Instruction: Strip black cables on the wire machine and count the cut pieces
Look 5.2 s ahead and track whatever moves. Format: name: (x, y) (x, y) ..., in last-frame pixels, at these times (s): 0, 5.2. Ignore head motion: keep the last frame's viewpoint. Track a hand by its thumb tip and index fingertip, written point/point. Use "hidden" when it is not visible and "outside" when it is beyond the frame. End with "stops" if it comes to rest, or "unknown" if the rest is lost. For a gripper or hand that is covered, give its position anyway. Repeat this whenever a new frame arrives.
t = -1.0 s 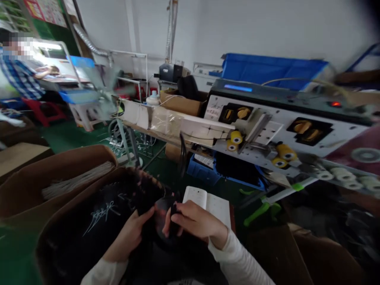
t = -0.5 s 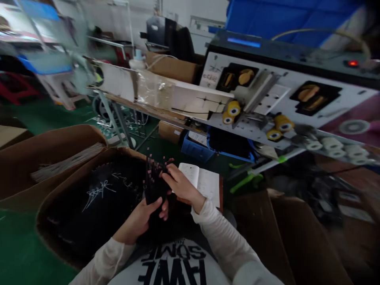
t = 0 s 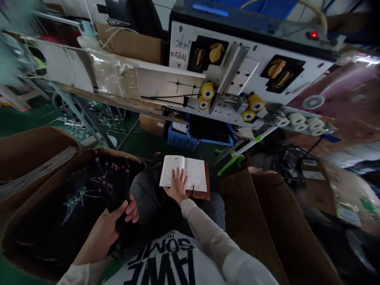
large bundle of black cables: (118, 194) (106, 183)
left hand: (130, 200)/(132, 200) (121, 191)/(126, 191)
right hand: (165, 189)/(173, 171) (186, 105)/(179, 102)

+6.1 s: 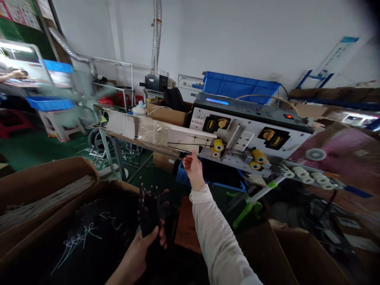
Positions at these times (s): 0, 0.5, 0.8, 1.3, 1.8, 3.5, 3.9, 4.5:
large bundle of black cables: (151, 218) (161, 213) (183, 218) (200, 227) (205, 220) (196, 221) (201, 219) (221, 165)
left hand: (160, 226)/(163, 223) (172, 225)/(172, 222) (195, 232)/(195, 232) (218, 235)/(211, 236) (221, 238)/(213, 237) (210, 241)/(204, 250) (215, 242)/(207, 245) (232, 170)/(228, 176)
right hand: (193, 150)/(187, 156) (189, 264)/(195, 265) (191, 215)/(196, 220) (207, 226)/(207, 224) (208, 228)/(208, 228) (255, 220)/(252, 227) (213, 219)/(213, 224) (198, 224)/(196, 203)

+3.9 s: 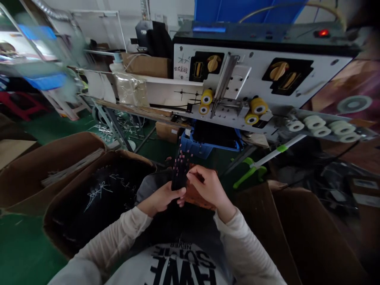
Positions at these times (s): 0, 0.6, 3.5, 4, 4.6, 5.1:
large bundle of black cables: (179, 174) (187, 110) (161, 224) (197, 180) (191, 175) (192, 176)
left hand: (188, 191)/(184, 194) (201, 114)/(196, 124) (126, 196)/(129, 190) (202, 192)/(199, 191) (197, 188)/(194, 186) (200, 188)/(195, 186)
right hand: (189, 173)/(189, 178) (166, 175)/(171, 158) (205, 200)/(205, 204) (205, 181)/(200, 168) (199, 162)/(203, 147) (201, 160)/(205, 151)

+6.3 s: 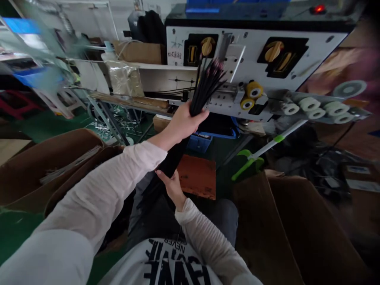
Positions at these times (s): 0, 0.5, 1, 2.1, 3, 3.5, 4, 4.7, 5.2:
large bundle of black cables: (187, 123) (215, 101) (222, 87) (164, 205) (187, 173) (183, 169) (172, 158) (157, 165) (148, 165)
single black cable: hidden hidden hidden hidden (208, 147) (205, 145) (199, 141) hidden hidden
left hand: (208, 112)/(203, 113) (233, 35)/(241, 57) (237, 72)/(235, 80) (160, 190)/(161, 177) (190, 186)/(189, 185) (186, 181)/(185, 180) (181, 167)/(178, 171) (164, 171)/(164, 175) (156, 170)/(155, 177)
right hand: (157, 173)/(159, 165) (179, 164)/(180, 162) (191, 163)/(191, 162) (193, 189)/(192, 192) (206, 145)/(202, 144) unknown

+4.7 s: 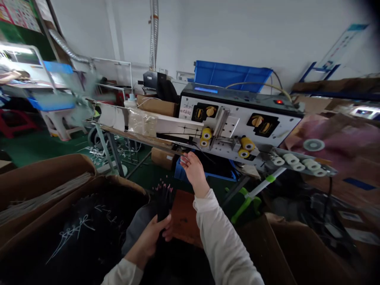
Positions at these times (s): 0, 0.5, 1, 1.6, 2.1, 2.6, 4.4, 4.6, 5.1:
large bundle of black cables: (163, 207) (154, 207) (150, 206) (148, 208) (145, 206) (154, 209) (163, 207) (163, 206) (173, 210)
small bunch of cut black cables: (175, 140) (175, 138) (175, 141) (174, 142) (200, 165) (254, 213) (186, 213) stops
left hand: (171, 215)/(169, 219) (163, 214)/(159, 222) (159, 212)/(157, 218) (157, 214)/(155, 221) (155, 212)/(152, 219) (163, 217)/(158, 224) (169, 211)/(166, 219) (170, 211)/(168, 218) (182, 219)/(181, 226)
right hand: (189, 154)/(190, 153) (186, 134)/(189, 137) (186, 139)/(186, 138) (185, 142)/(185, 140) unknown

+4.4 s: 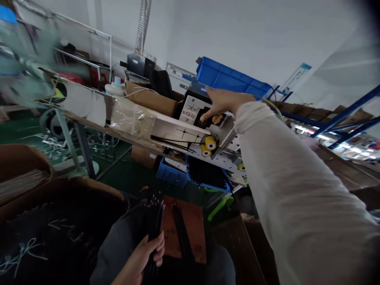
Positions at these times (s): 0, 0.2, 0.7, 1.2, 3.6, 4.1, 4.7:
large bundle of black cables: (154, 228) (155, 229) (170, 235) (176, 239) (215, 152) (199, 152) (170, 146)
left hand: (164, 235)/(158, 243) (165, 236)/(161, 243) (182, 247)/(178, 254) (186, 255)/(181, 259) (251, 137)/(251, 139) (227, 156)/(223, 155) (203, 159)/(201, 161)

